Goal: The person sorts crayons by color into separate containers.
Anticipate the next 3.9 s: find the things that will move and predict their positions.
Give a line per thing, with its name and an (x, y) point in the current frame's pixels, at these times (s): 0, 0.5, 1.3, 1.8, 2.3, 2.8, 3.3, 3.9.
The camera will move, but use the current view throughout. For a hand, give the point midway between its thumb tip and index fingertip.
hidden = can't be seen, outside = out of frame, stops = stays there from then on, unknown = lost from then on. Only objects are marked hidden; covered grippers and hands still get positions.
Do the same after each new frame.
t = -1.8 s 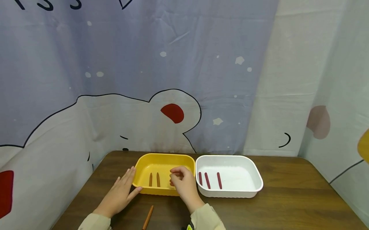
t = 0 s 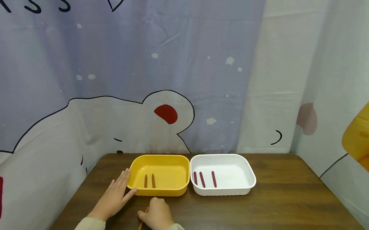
orange-brown crayon: (143, 219) (145, 219) (149, 216) (155, 204) (158, 189) (166, 175) (165, 181) (158, 182)
right hand: (143, 214) (146, 215) (146, 210) (151, 197) (154, 182) (162, 170) (166, 170) unknown

